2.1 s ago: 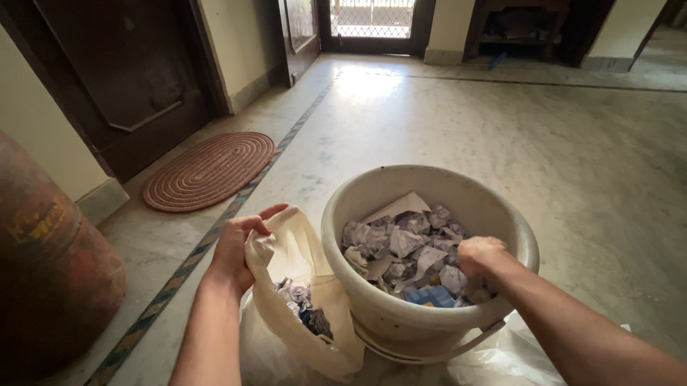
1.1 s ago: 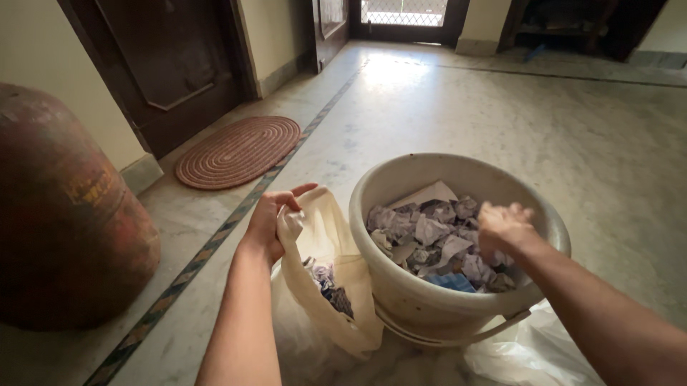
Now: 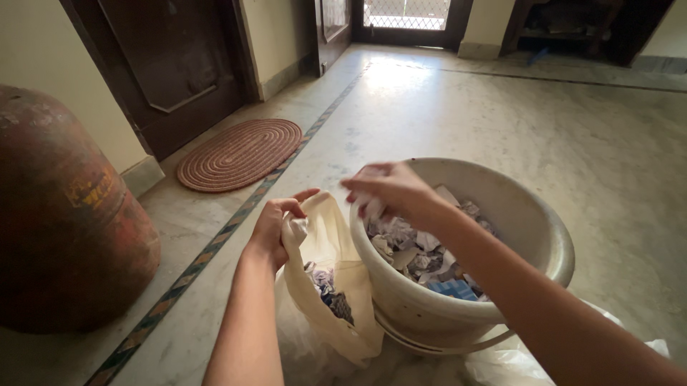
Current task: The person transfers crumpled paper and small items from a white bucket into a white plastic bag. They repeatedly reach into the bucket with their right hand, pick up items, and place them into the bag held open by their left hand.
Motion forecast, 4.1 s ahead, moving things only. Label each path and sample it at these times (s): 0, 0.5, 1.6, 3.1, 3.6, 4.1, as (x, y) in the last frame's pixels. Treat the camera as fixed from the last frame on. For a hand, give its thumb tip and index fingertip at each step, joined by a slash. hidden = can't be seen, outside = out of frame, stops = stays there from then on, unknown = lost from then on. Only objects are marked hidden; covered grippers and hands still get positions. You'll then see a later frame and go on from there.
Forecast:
crumpled white paper ball: (371, 202) (322, 265) (322, 277) stops
right hand: (346, 184)/(349, 186) (316, 267)/(315, 248) (361, 212)/(342, 209) (372, 261)/(386, 214) (371, 273)/(378, 233) (376, 262)/(389, 235)

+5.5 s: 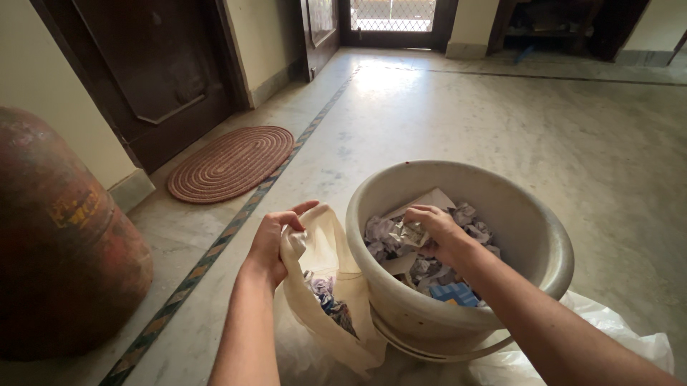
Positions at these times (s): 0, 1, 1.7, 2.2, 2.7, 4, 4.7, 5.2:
cream-white plastic bag: (327, 296) (324, 298) (313, 300) (312, 305) (314, 297) (328, 290) stops
crumpled grey paper scrap: (409, 233) (324, 233) (313, 265) (311, 290) (311, 290) hidden hidden hidden
crumpled printed paper wad: hidden hidden hidden hidden hidden (473, 277) (484, 251) (481, 244)
left hand: (299, 225)/(321, 202) (287, 219)/(310, 200) (282, 228)/(302, 201) (286, 230)/(304, 202) (281, 227)/(295, 203) (312, 222)/(327, 201) stops
right hand: (406, 218)/(405, 210) (291, 228)/(300, 222) (294, 254)/(303, 250) (298, 251)/(310, 239) (344, 224)/(330, 232) (456, 292)/(458, 250) (458, 246)/(474, 249) (465, 244)/(475, 247)

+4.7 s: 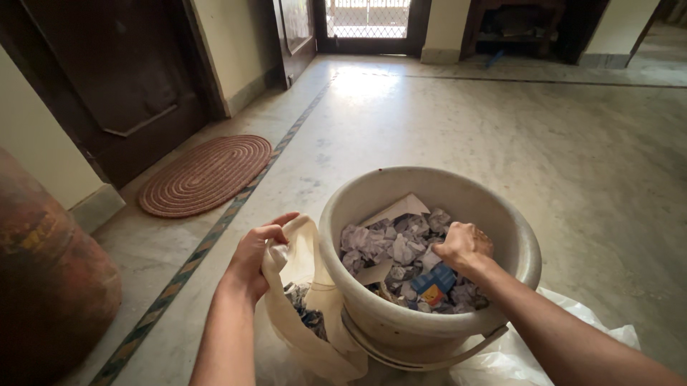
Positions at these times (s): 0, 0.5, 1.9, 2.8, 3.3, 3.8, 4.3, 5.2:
crumpled printed paper wad: (462, 253) (459, 246) (444, 235) (386, 217) (323, 260) (291, 277) (295, 273) (292, 297)
left hand: (285, 238)/(302, 213) (283, 237)/(298, 213) (279, 238)/(296, 213) (276, 236)/(294, 211) (274, 236)/(291, 211) (271, 238)/(290, 210) (268, 239)/(285, 209) (266, 236)/(283, 206)
right hand: (437, 249)/(452, 251) (443, 247)/(454, 249) (434, 206)/(429, 232) (365, 186)/(367, 213) (292, 256)/(311, 254) (278, 292)/(316, 241) (276, 285)/(305, 251) (328, 218)/(321, 224)

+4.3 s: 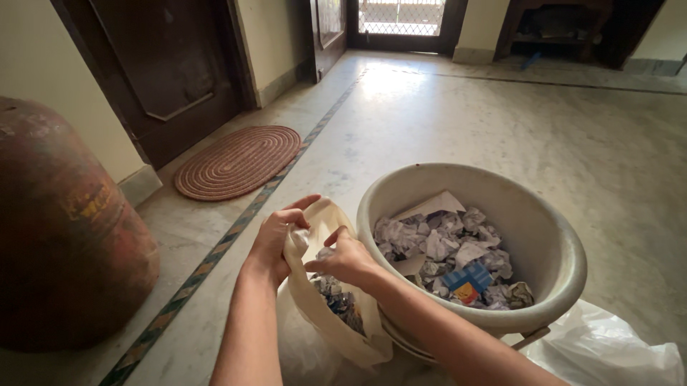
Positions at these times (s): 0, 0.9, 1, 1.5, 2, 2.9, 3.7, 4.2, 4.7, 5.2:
cream-white plastic bag: (331, 292) (329, 291) (331, 291) (333, 291) (339, 285) (337, 285) (338, 277) (342, 281) (338, 287) (337, 294)
crumpled printed paper wad: (325, 259) (322, 282) (322, 282) (322, 282) hidden hidden hidden hidden hidden hidden
crumpled lilac-white paper: (440, 244) (440, 244) (440, 244) (440, 244) (440, 244) (440, 244) (440, 244) (427, 237) (445, 240) (463, 221)
left hand: (305, 224)/(321, 197) (303, 221)/(319, 193) (303, 221)/(319, 194) (311, 221)/(327, 197) (322, 221)/(337, 197) (320, 221)/(336, 198) (323, 225)/(339, 202) (325, 223)/(339, 199) (321, 222)/(337, 197) (317, 222)/(333, 197)
right hand: (307, 270)/(334, 240) (361, 208)/(353, 214) (386, 198)/(379, 202) (457, 276)/(474, 230) (469, 300)/(475, 263) (453, 251)/(474, 247) (439, 241)/(434, 214) (438, 258)/(416, 230) (441, 262)/(436, 234) (452, 242)/(462, 218)

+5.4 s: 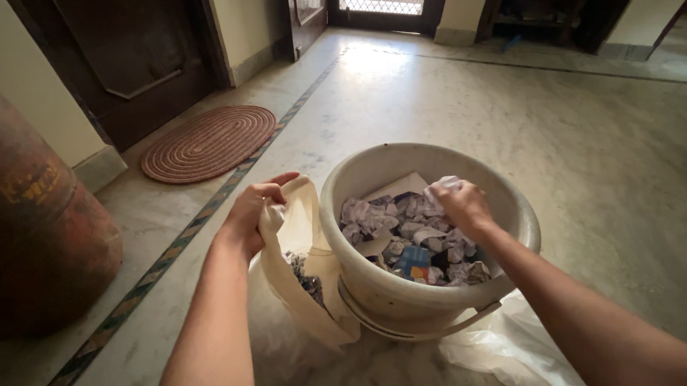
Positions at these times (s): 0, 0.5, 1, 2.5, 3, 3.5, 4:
crumpled lilac-white paper: (442, 191) (437, 188) (438, 208) (425, 189) (315, 185) (290, 244) (310, 263)
right hand: (435, 185)/(440, 193) (429, 170)/(430, 181) (428, 192)/(425, 194) (429, 168)/(426, 186) (311, 145)/(300, 184) (276, 226)/(280, 228) (296, 263)/(293, 250)

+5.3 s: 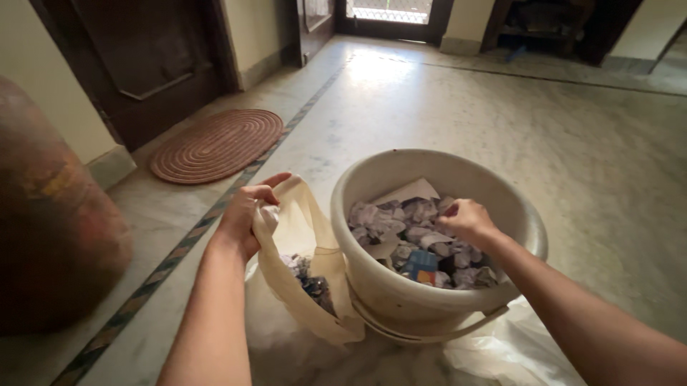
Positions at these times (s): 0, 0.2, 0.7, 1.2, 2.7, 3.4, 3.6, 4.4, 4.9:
small crumpled beige scrap: hidden hidden hidden (469, 270) (469, 240) (447, 211) (440, 229) (369, 244) (375, 225)
left hand: (275, 200)/(293, 174) (282, 200)/(299, 175) (290, 201)/(307, 178) (289, 200)/(307, 178) (287, 202)/(305, 180) (286, 201)/(305, 177) (285, 201)/(303, 177) (282, 199)/(299, 177) (280, 197)/(299, 173)
right hand: (436, 222)/(445, 217) (444, 250)/(459, 227) (439, 267)/(457, 214) (445, 282)/(454, 247) (460, 236)/(464, 221) (442, 189)/(435, 204) (432, 213)/(438, 217) (350, 231)/(348, 236) (352, 197)/(366, 229)

